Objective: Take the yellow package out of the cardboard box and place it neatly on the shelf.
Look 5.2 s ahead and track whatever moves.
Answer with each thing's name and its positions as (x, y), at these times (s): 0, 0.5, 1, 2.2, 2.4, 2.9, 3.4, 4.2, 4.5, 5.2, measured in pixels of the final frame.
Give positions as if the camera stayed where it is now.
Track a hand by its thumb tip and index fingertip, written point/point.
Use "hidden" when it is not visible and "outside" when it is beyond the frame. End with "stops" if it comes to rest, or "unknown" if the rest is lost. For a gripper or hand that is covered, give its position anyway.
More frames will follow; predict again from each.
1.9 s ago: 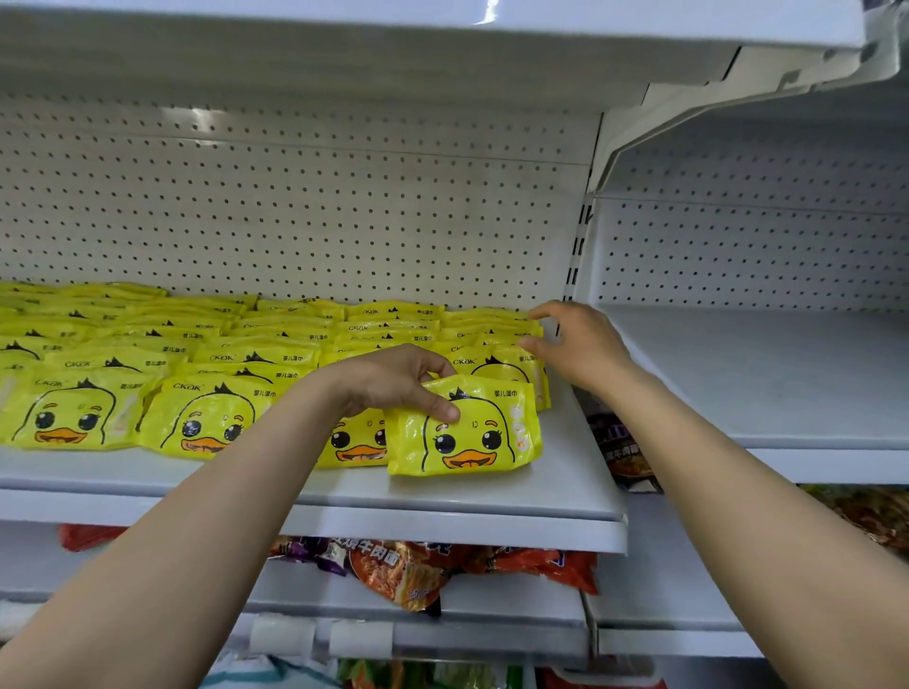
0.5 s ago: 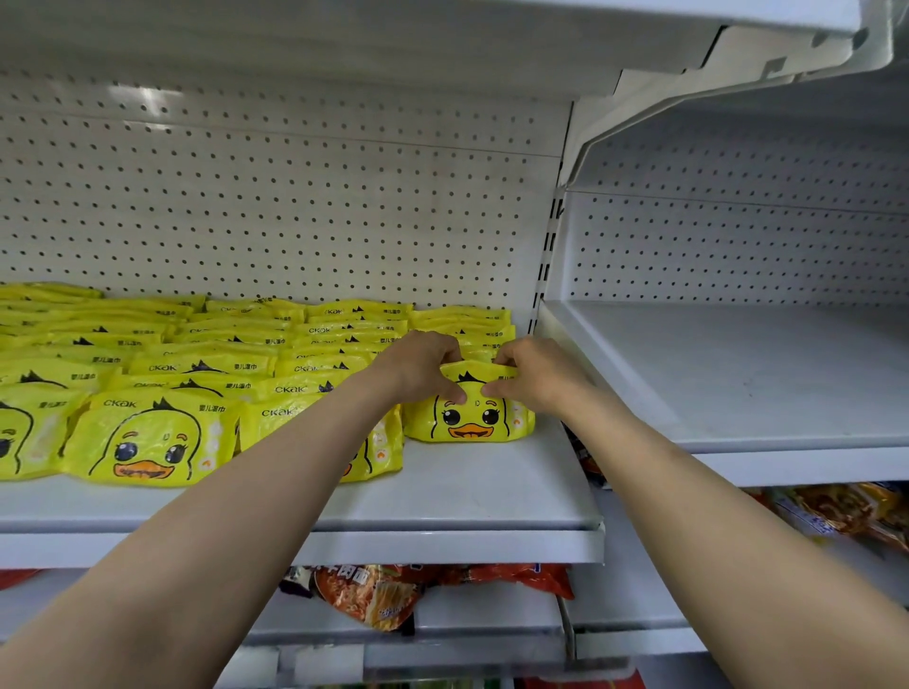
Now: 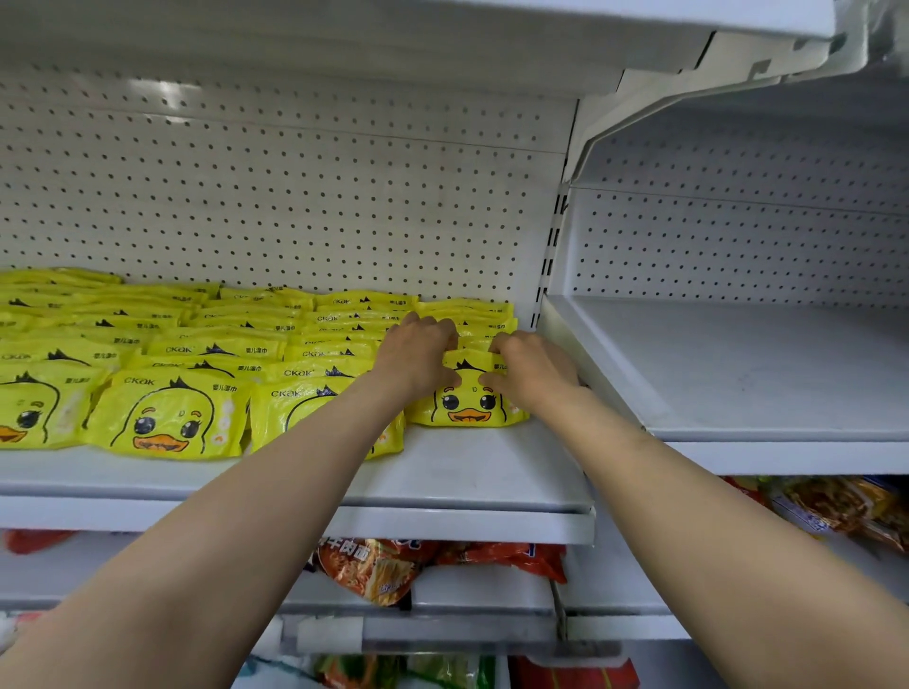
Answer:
left hand: (461, 381)/(451, 341) (374, 353)/(355, 311) outside unknown
right hand: (482, 374)/(496, 352) (432, 333)/(441, 298) outside outside outside outside outside outside outside outside

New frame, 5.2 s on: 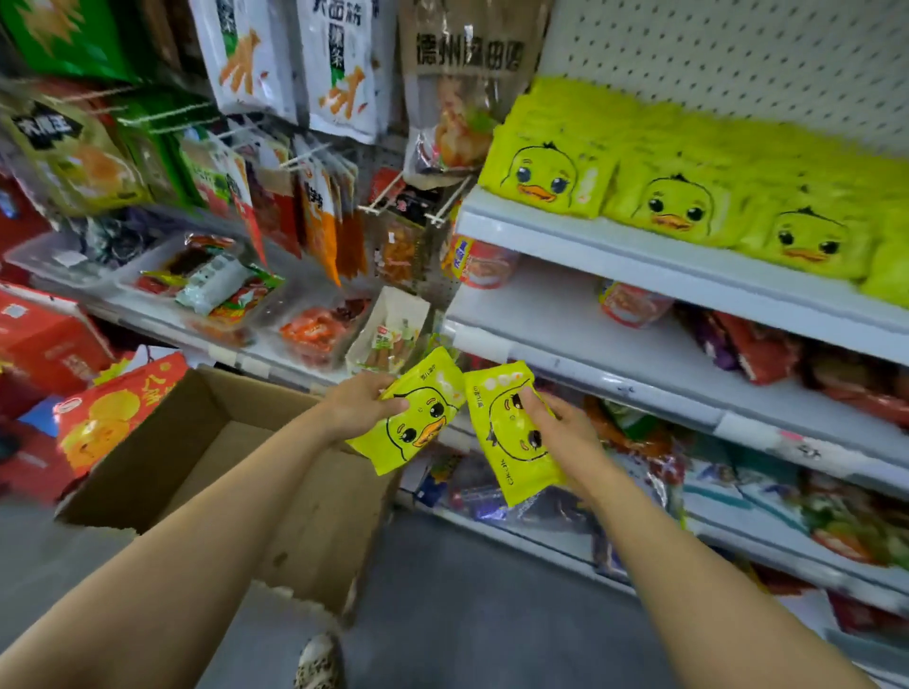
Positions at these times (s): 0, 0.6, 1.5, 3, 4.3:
yellow duck wipes packet: (412, 412) (829, 451) outside outside outside
yellow duck wipes packet: (514, 430) outside outside outside outside
left hand: (408, 403)/(404, 401) (907, 457)/(866, 442) outside outside outside
right hand: (518, 392)/(511, 403) outside outside outside outside

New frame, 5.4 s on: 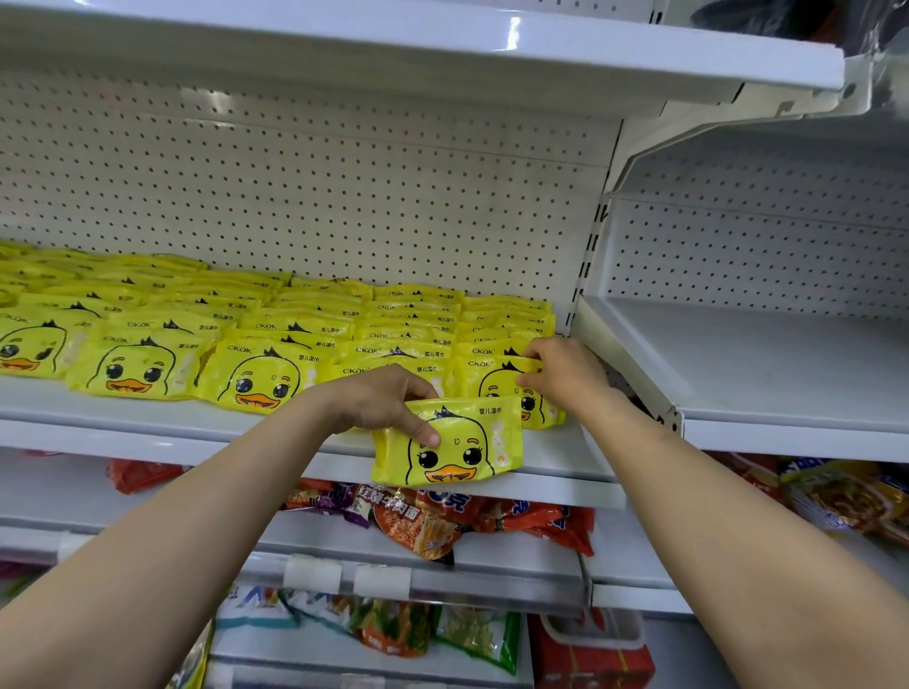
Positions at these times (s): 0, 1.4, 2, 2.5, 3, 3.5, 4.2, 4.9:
yellow duck wipes packet: (449, 442) (457, 439) (489, 412) (527, 411) (522, 408) (526, 414) stops
left hand: (443, 441)/(442, 414) (447, 441)/(446, 399) (455, 373)/(450, 352) (426, 424)/(432, 374) (423, 428)/(435, 381) (418, 420)/(440, 378) (422, 414)/(441, 377) (313, 378)/(319, 314)
right hand: (518, 378)/(525, 355) (492, 364)/(492, 349) (491, 412)/(495, 382) (528, 411)/(530, 382) (523, 401)/(525, 364) (514, 410)/(519, 374) (515, 409)/(520, 375) (398, 340)/(400, 290)

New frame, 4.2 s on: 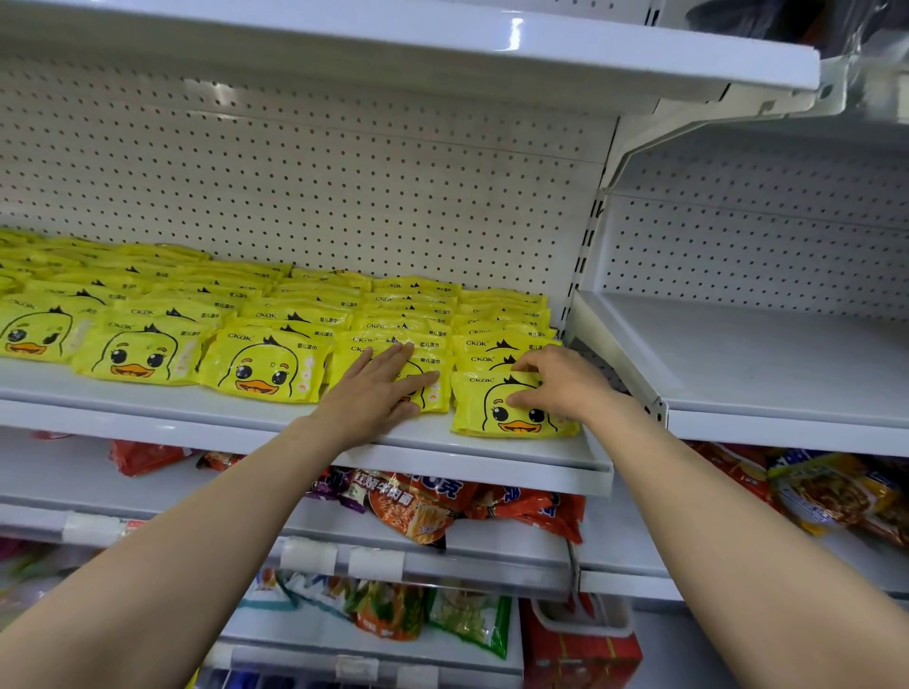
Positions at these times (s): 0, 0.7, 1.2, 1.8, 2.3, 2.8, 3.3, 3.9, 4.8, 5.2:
left hand: (416, 402)/(436, 367) (309, 364)/(316, 302) outside outside outside outside outside outside outside outside
right hand: (506, 399)/(512, 366) (391, 328)/(395, 281) outside outside outside outside outside outside outside outside

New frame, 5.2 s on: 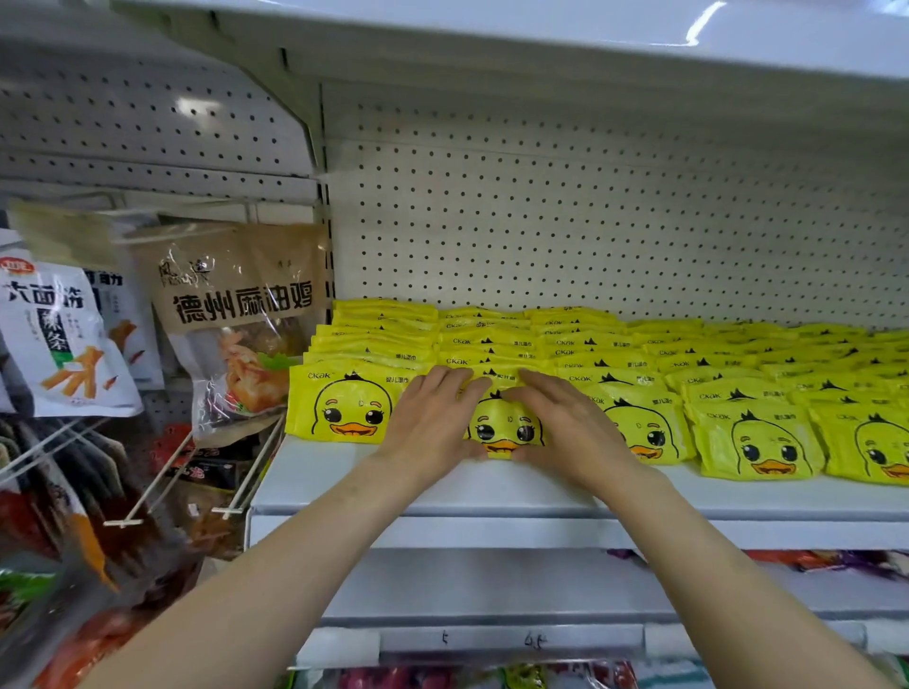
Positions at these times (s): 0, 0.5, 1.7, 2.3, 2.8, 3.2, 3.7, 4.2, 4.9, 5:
row of yellow duck wipes packets: (349, 403) (349, 403) (367, 399) (375, 392) (370, 397) stops
row of yellow duck wipes packets: (503, 419) (500, 395) stops
row of yellow duck wipes packets: (639, 426) (639, 426) (639, 426) (639, 426) (639, 426) (636, 428) (627, 409) (624, 397) (614, 392) (614, 393)
left hand: (490, 443)/(490, 366) (477, 442)/(475, 371) (353, 440)/(357, 365) (351, 440)/(362, 372) (430, 421)/(418, 367) (615, 448)/(609, 384) (608, 461)/(603, 403) (602, 443)/(608, 386) (588, 431)/(592, 380) (593, 432)/(592, 383)
right hand: (513, 456)/(505, 389) (507, 425)/(505, 372) (396, 442)/(380, 382) (403, 437)/(384, 381) (457, 417)/(456, 368) (636, 434)/(629, 382) (645, 450)/(635, 402) (641, 428)/(629, 386) (628, 409)/(619, 377) (628, 411)/(620, 381)

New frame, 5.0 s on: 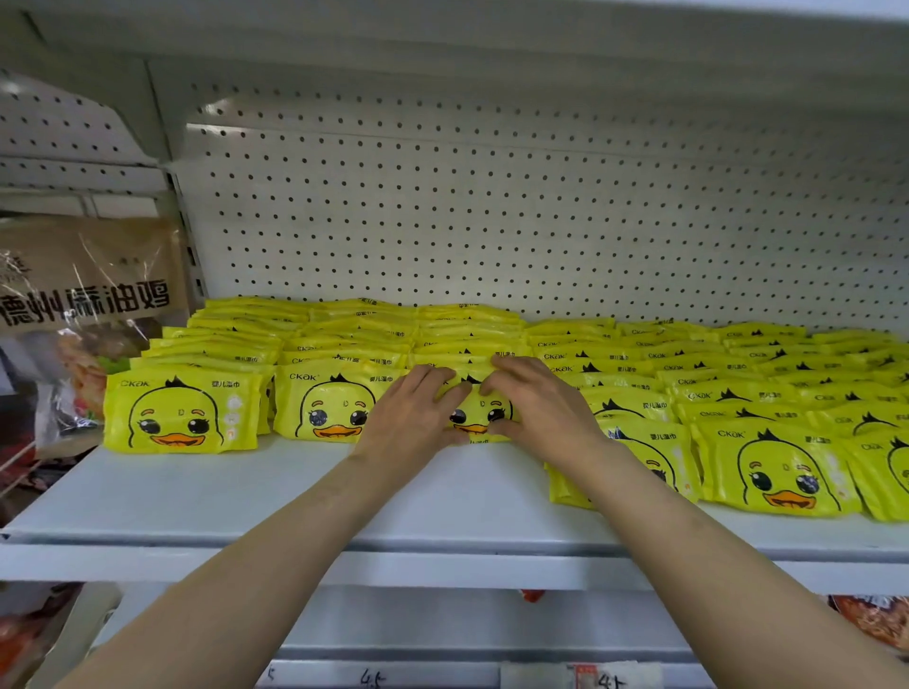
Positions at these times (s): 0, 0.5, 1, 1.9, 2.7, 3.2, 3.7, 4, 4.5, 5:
row of yellow duck wipes packets: (628, 463) (628, 463) (628, 463) (611, 459) (601, 417) (604, 407) stops
row of yellow duck wipes packets: (774, 467) (774, 467) (774, 467) (774, 467) (774, 467) (774, 467) (774, 467) (774, 467) (744, 460) (725, 453)
left hand: (457, 446)/(456, 390) (459, 445)/(459, 387) (462, 440)/(459, 393) (607, 499)/(600, 427) (579, 478)/(580, 407) (575, 459)/(579, 393) (576, 450)/(579, 389) (579, 451)/(581, 390) (758, 474)/(736, 396) (768, 508)/(752, 441)
right hand: (488, 423)/(484, 388) (489, 424)/(486, 383) (486, 435)/(487, 390) (644, 497)/(627, 429) (621, 450)/(614, 395) (627, 428)/(616, 382) (624, 435)/(613, 381) (622, 428)/(611, 375) (754, 435)/(743, 378) (803, 502)/(785, 445)

